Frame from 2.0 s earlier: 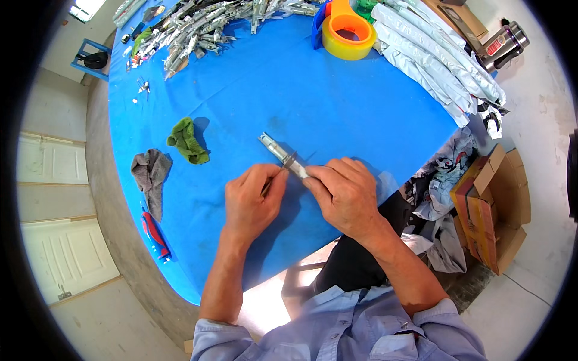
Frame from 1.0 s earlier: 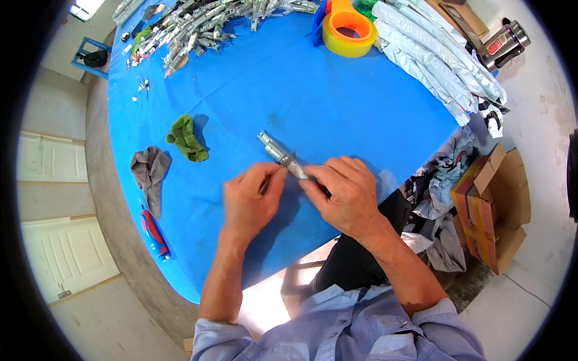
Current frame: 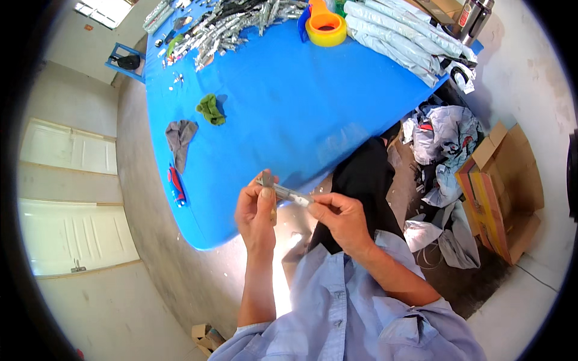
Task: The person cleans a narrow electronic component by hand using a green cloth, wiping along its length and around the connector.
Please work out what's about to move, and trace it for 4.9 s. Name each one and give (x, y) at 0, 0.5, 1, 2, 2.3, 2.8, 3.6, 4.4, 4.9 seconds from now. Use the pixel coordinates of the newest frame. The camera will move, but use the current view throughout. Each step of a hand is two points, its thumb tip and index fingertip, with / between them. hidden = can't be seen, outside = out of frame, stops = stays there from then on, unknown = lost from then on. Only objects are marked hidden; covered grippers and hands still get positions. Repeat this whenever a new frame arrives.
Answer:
narrow silver and white electronic component: (289, 194) (331, 223) (337, 216) stops
utility knife with pale yellow handle: (271, 199) (314, 212) (317, 234) (324, 228) (326, 227) (327, 226) (330, 226) (331, 226) (326, 229)
left hand: (263, 189)/(267, 189) (310, 200)/(314, 204) (327, 228)/(326, 231) (333, 222)/(332, 226) (334, 221)/(333, 225) (334, 221)/(334, 225) (339, 218)/(337, 227) (340, 217)/(339, 225) (335, 221)/(328, 224)
right hand: (311, 207)/(310, 202) (340, 213)/(326, 230) (344, 207)/(331, 217) stops

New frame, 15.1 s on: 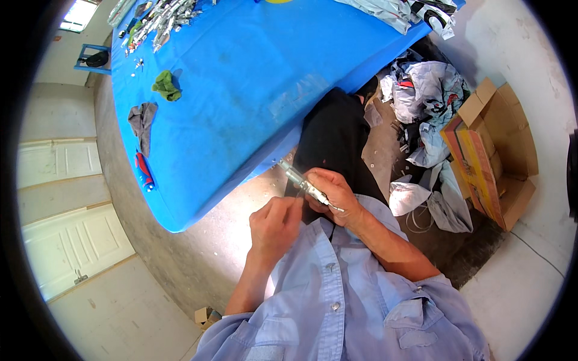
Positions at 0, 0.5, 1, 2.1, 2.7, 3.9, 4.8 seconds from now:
narrow silver and white electronic component: (305, 184) (305, 185) (306, 184) (304, 187) (307, 189) (309, 184) (320, 123)
utility knife with pale yellow handle: (290, 206) (294, 209) (296, 210) (288, 207) (275, 200) (277, 200) (181, 154)
left hand: (299, 200)/(294, 205) (302, 203)/(297, 209) (306, 205)/(300, 211) (297, 202)/(290, 207) (281, 192)/(276, 197) (284, 189)/(279, 194) (176, 146)/(176, 151)
right hand: (310, 172)/(300, 184) (309, 173)/(301, 185) (309, 173)/(299, 184) (308, 178)/(300, 186) (312, 179)/(298, 184) (315, 176)/(297, 186) (326, 125)/(314, 120)

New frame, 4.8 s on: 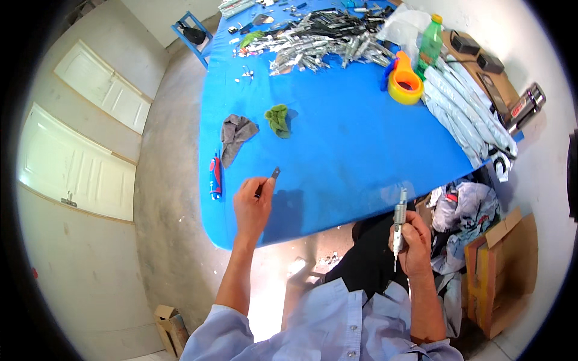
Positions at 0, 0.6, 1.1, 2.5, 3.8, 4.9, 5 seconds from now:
narrow silver and white electronic component: (400, 221) (380, 145) (335, 96) (337, 92) (328, 104) (338, 97) (338, 98)
utility knife with pale yellow handle: (264, 186) (250, 153) (242, 170) stops
green cloth: (277, 120) (277, 120) (279, 120) (314, 105) (320, 103) (334, 113) (320, 111)
left hand: (270, 180)/(266, 183) (244, 150)/(243, 149) (284, 126)/(277, 114) (309, 99)/(309, 97) (320, 102)/(315, 99) (334, 115)/(332, 112) (313, 102)/(312, 100)
right hand: (405, 225)/(396, 217) (384, 146)/(377, 144) (339, 96)/(333, 95) (343, 88)/(336, 88) (330, 98)/(324, 96) (343, 89)/(335, 92) (342, 89)/(332, 91)

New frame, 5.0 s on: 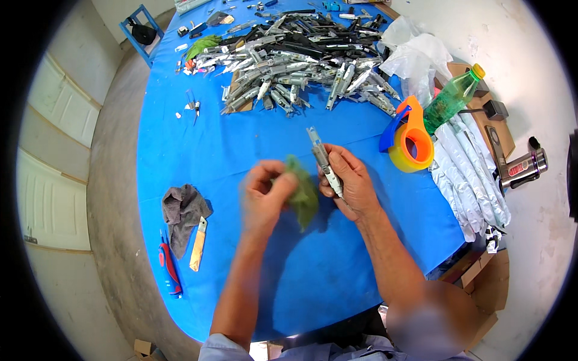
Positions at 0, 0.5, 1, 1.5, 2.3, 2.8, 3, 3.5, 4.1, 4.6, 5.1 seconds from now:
narrow silver and white electronic component: (325, 163) (311, 179) (326, 165) (339, 164) (316, 186) (325, 174) (332, 168) (334, 168) (309, 178) (332, 171) (315, 170)
green cloth: (301, 191) (295, 176) (321, 187) (333, 201) (299, 174) (322, 191) (332, 195) (313, 190) (295, 170) (328, 195) (298, 173)
left hand: (291, 175)/(288, 168) (292, 173)/(287, 162) (327, 192)/(321, 186) (333, 207)/(328, 203) (298, 176)/(292, 170) (323, 194)/(318, 190) (332, 203)/(329, 199) (302, 185)/(298, 182) (299, 179)/(292, 173) (334, 206)/(331, 201) (299, 180)/(292, 174)
right hand: (333, 152)/(317, 149) (314, 170)/(302, 165) (331, 155)/(319, 152) (346, 145)/(323, 147) (314, 170)/(302, 166) (328, 159)/(311, 158) (337, 152)/(318, 153) (336, 149)/(319, 147) (312, 175)/(301, 167) (333, 158)/(321, 151) (317, 171)/(309, 161)

